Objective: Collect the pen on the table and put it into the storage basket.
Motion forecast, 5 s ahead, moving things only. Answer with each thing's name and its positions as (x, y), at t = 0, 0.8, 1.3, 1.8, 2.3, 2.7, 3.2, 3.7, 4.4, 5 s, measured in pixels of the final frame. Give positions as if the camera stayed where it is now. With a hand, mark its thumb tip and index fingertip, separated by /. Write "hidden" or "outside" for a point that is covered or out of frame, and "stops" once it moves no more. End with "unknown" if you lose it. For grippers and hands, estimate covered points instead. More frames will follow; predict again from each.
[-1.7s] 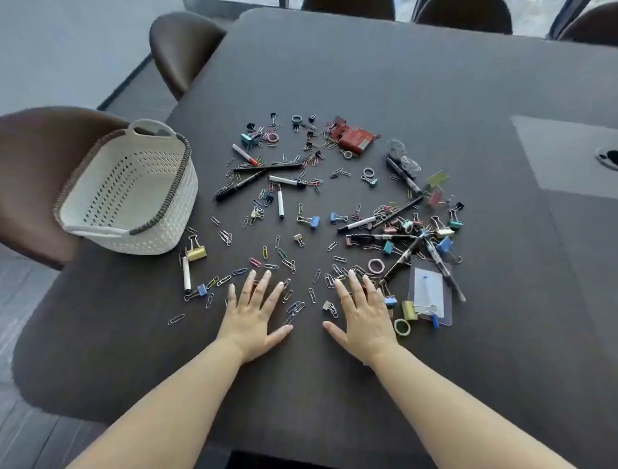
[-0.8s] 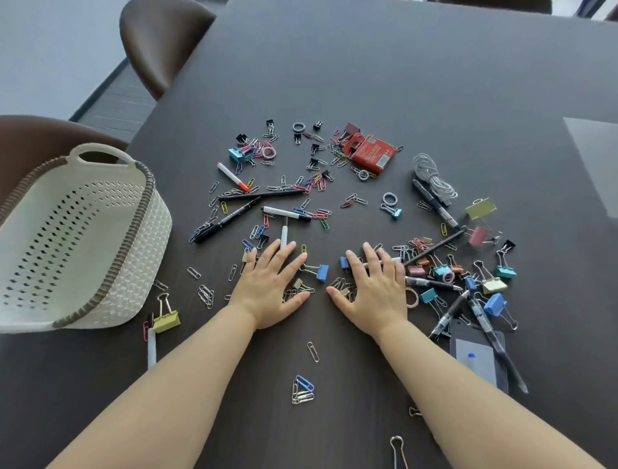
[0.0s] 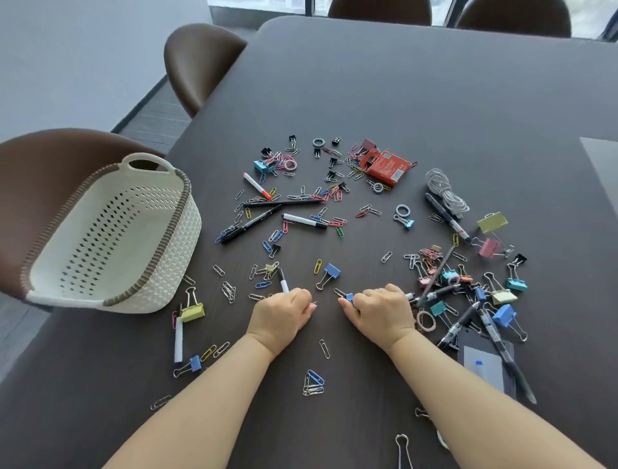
white marker with black cap: (283, 281) hidden hidden (161, 232) stops
white marker with black cap: (409, 297) (238, 265) (113, 241) hidden hidden hidden hidden hidden hidden hidden
black gel pen: (436, 294) (280, 301) (280, 301) (280, 301) (280, 301) (342, 289) (246, 304) (227, 302) (363, 275) (412, 263)
white marker with black cap: (179, 337) (179, 337) (179, 337) (179, 337) (179, 337) (179, 337) (176, 329) (194, 324) hidden hidden
black and clear gel pen: (460, 325) (460, 325) (460, 325) (460, 325) (460, 325) (469, 318) (332, 308) (290, 313) (485, 334) (492, 309)
gray gel pen: (506, 354) (506, 354) (506, 354) (506, 354) (506, 354) (506, 354) (506, 354) (506, 354) (491, 328) (487, 320)
thin black pen: (436, 274) (426, 273) (426, 273) (426, 273) (426, 273) (426, 273) (426, 273) (426, 273) (426, 273) (444, 256)
yellow binder clip: (192, 312) (192, 312) (192, 312) (192, 312) (192, 312) (192, 312) (192, 312) (213, 306) (250, 305) (250, 305)
left hand: (312, 301)/(301, 302) (136, 227)/(142, 225) (79, 264)/(69, 259) (166, 265)/(165, 266) (257, 305)/(260, 298) (309, 320)/(323, 298) (222, 337)/(213, 328) (184, 334)/(178, 320) (350, 298)/(351, 293) (435, 279)/(417, 269)
right hand: (345, 292)/(366, 313) (114, 165)/(149, 197) (114, 231)/(125, 226) (218, 222)/(239, 237) (335, 318)/(343, 324) (432, 342)/(444, 332) (346, 329)/(344, 312) (302, 329)/(299, 311) (493, 356)/(493, 351) (497, 326)/(505, 328)

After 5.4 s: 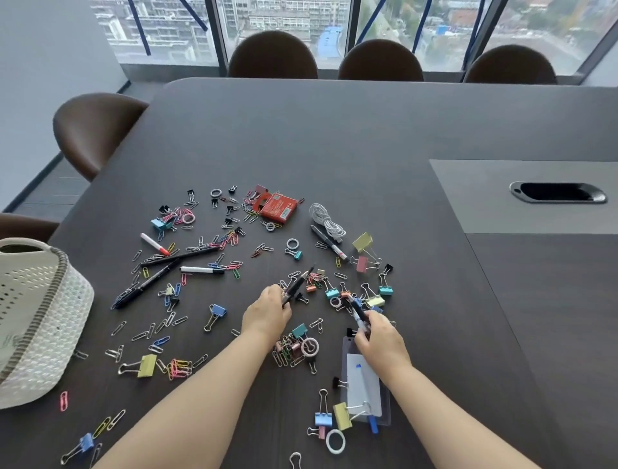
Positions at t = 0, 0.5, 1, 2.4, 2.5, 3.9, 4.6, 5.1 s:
black gel pen: (295, 286) (249, 261) (225, 262) (170, 240) (183, 237) (151, 234) outside outside
black and clear gel pen: (358, 314) (317, 246) (297, 238) (213, 245) (226, 240) (230, 257) (155, 284) (93, 303)
gray gel pen: (360, 320) (325, 255) (307, 249) (233, 255) (245, 250) (244, 266) (182, 285) (129, 300)
thin black pen: (300, 281) (251, 254) (225, 254) (174, 236) (189, 233) (165, 235) outside hidden
black marker with silver band: (329, 243) (329, 243) (306, 242) (229, 249) (241, 245) (243, 260) (176, 282) (120, 298)
white marker with black cap: (202, 270) (202, 270) (202, 270) (223, 253) (236, 249) hidden hidden hidden
black pen with blue clip: (145, 284) (145, 284) (145, 284) (169, 245) (182, 242) (160, 243) outside hidden
long black pen: (181, 255) (181, 255) (181, 255) (181, 255) (181, 255) (160, 237) outside hidden
white marker with red cap: (154, 245) (154, 245) (154, 245) (154, 245) (151, 239) (160, 264) (81, 309) outside
left hand: (287, 300)/(280, 300) (239, 269)/(236, 269) (215, 269)/(212, 272) (161, 261)/(161, 253) (175, 253)/(174, 246) (155, 256)/(151, 252) outside outside
right hand: (361, 327)/(359, 322) (320, 257)/(332, 254) (309, 252)/(315, 248) (225, 256)/(232, 251) (237, 255)/(243, 249) (233, 267)/(239, 267) (166, 298)/(168, 296) (106, 314)/(110, 313)

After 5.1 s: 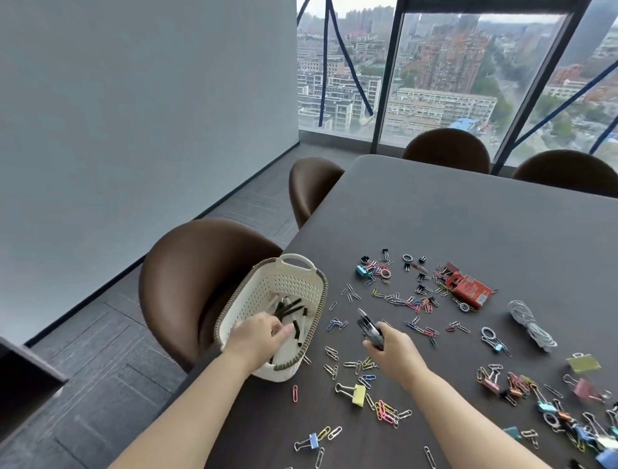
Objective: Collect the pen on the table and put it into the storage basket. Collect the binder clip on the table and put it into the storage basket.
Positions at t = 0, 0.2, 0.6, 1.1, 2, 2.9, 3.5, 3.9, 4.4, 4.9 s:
white storage basket: (273, 315) (269, 320) (245, 353) (244, 355) (239, 349) stops
black and clear gel pen: (370, 329) (344, 320) (229, 345) (232, 391) hidden hidden hidden hidden hidden hidden
gray gel pen: (372, 334) (346, 324) (233, 347) hidden hidden hidden hidden hidden hidden hidden
black marker with silver band: (374, 330) (349, 320) (235, 340) hidden hidden hidden hidden hidden hidden hidden
white marker with red cap: (266, 336) (245, 343) (245, 343) (245, 343) (245, 343) (245, 343) hidden hidden hidden hidden
yellow binder clip: (358, 395) (358, 395) (358, 395) (358, 395) (358, 395) (435, 413) (440, 411) (439, 406) hidden hidden
blue binder clip: (420, 371) (420, 371) (420, 371) (420, 371) (420, 371) (420, 371) (420, 371) (420, 371) (424, 386) hidden
small blue binder clip: (313, 441) (313, 441) (313, 441) (313, 441) (341, 468) (407, 466) (426, 462) (434, 456) hidden hidden
left hand: (290, 323)/(282, 335) (277, 351)/(260, 370) (195, 385)/(190, 376) (190, 374)/(189, 369) outside/(345, 405) outside/(413, 413) outside/(434, 428) outside/(450, 410) (456, 429)/(438, 411) (447, 421)/(427, 412)
right hand: (366, 340)/(370, 340) (337, 331)/(347, 333) (230, 354)/(242, 346) (264, 344)/(259, 344) (413, 462)/(414, 436) outside outside outside/(509, 459) (473, 436)/(496, 411) (474, 421)/(497, 410)

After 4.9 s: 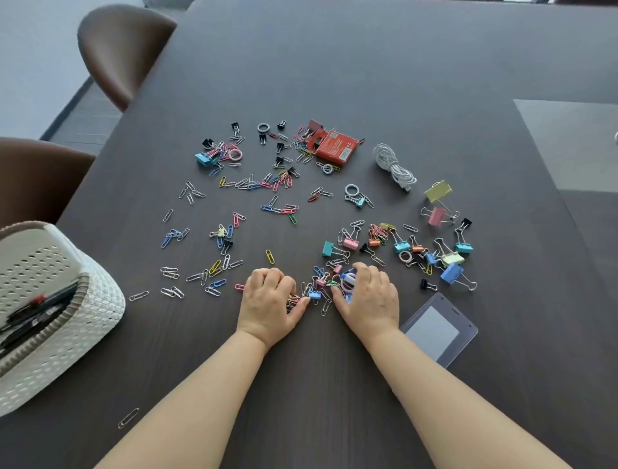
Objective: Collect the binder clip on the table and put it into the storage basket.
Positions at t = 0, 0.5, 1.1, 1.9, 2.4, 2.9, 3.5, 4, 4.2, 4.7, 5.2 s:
clear card holder: (436, 332) (436, 332) (436, 332) (436, 332) (436, 332) (436, 332) (436, 332) (436, 332) (436, 332) (454, 327) (434, 300)
teal binder clip: (328, 249) (328, 249) (328, 249) (328, 249) (328, 249) (328, 249) (328, 249) (328, 249) (328, 249) (328, 249) (331, 226)
handful of colorful binder clips: hidden hidden hidden hidden hidden hidden hidden hidden hidden (417, 250) (391, 230)
pale plastic ring: (403, 400) (403, 400) (403, 400) (403, 400) (403, 400) (403, 400) hidden hidden hidden (406, 337) hidden
left hand: (304, 297)/(287, 294) (297, 295)/(286, 301) (109, 293)/(90, 306) outside (117, 412)/(115, 387) (139, 410)/(139, 410) outside (269, 386)/(247, 302) (303, 374)/(296, 304) (341, 308)/(330, 255) (357, 243)/(353, 207)
right hand: (335, 285)/(358, 265) (338, 298)/(350, 286) (241, 256)/(251, 256) outside (176, 332)/(177, 318) (217, 373)/(218, 365) (71, 325)/(82, 290) (358, 346)/(375, 312) (393, 364)/(429, 334) (380, 322)/(420, 280) (367, 250)/(392, 210)

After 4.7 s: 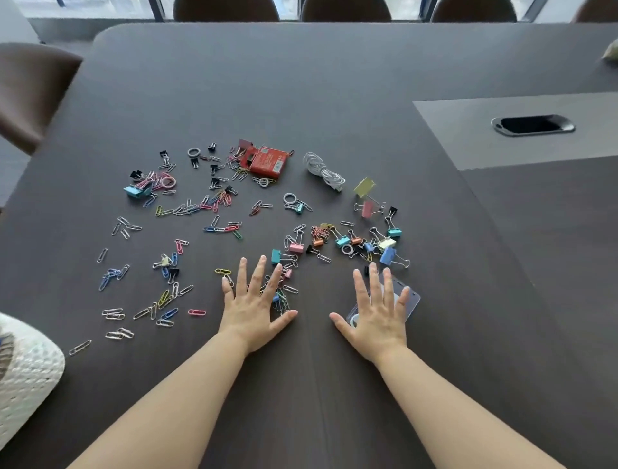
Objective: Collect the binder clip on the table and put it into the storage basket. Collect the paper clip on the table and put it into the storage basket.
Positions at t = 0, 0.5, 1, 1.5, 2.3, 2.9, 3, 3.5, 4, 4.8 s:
clear card holder: (396, 302) (378, 284) (349, 262) stops
teal binder clip: (276, 256) (276, 235) (269, 220) hidden hidden hidden hidden hidden hidden hidden
handful of colorful binder clips: (352, 242) (329, 230) (315, 212) (316, 223) (214, 224) outside outside outside stops
left hand: (296, 309)/(277, 262) (301, 246)/(292, 214) (292, 220)/(265, 194) (287, 225)/(275, 232) (85, 256)/(88, 280) outside outside outside outside (143, 333)/(98, 314)
right hand: (333, 313)/(361, 268) (313, 251)/(328, 210) (306, 221)/(300, 201) (306, 224)/(319, 220) (176, 221)/(196, 219) outside outside outside outside (229, 309)/(234, 272)

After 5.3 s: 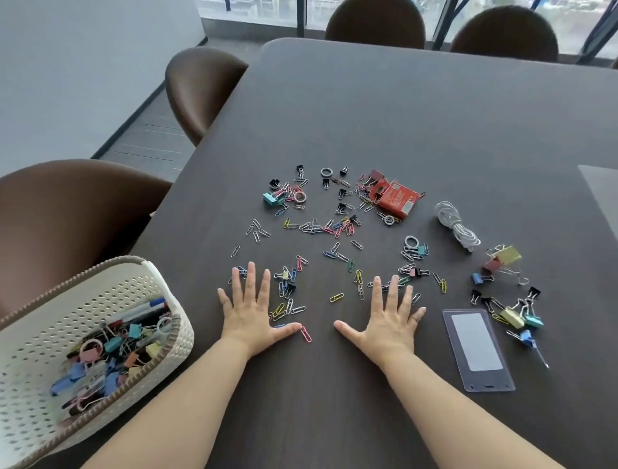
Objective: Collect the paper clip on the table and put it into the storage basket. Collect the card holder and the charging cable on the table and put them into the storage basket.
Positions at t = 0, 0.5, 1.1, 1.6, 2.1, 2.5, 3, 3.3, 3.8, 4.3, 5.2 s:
clear card holder: (478, 349) (478, 349) (478, 349) (478, 349) (478, 349) (478, 349) (478, 349) (478, 349) (478, 349) (481, 351) (424, 300)
handful of colorful paper clips: (284, 290) (295, 252) (299, 258) (299, 262) (289, 283) (104, 314) (53, 367) (106, 362) (106, 362) hidden hidden
handful of colorful paper clips: (384, 282) (350, 238) (339, 248) (340, 250) (359, 277) (187, 290) (34, 366) hidden hidden hidden hidden
left hand: (304, 325)/(264, 266) (314, 251)/(286, 210) (309, 251)/(297, 255) (308, 252)/(294, 259) (298, 277)/(283, 290) (112, 307)/(100, 322) (34, 370)/(29, 372) (39, 361)/(43, 361) (295, 361)/(285, 369) (474, 379)/(477, 332) (424, 292)/(414, 267)
right hand: (335, 319)/(380, 274) (328, 251)/(348, 210) (337, 253)/(348, 256) (336, 254)/(350, 262) (344, 267)/(361, 286) (180, 271)/(202, 296) (57, 333)/(73, 332) (111, 302)/(122, 297) (391, 345)/(403, 346) (533, 390)/(532, 361) (459, 257)/(467, 232)

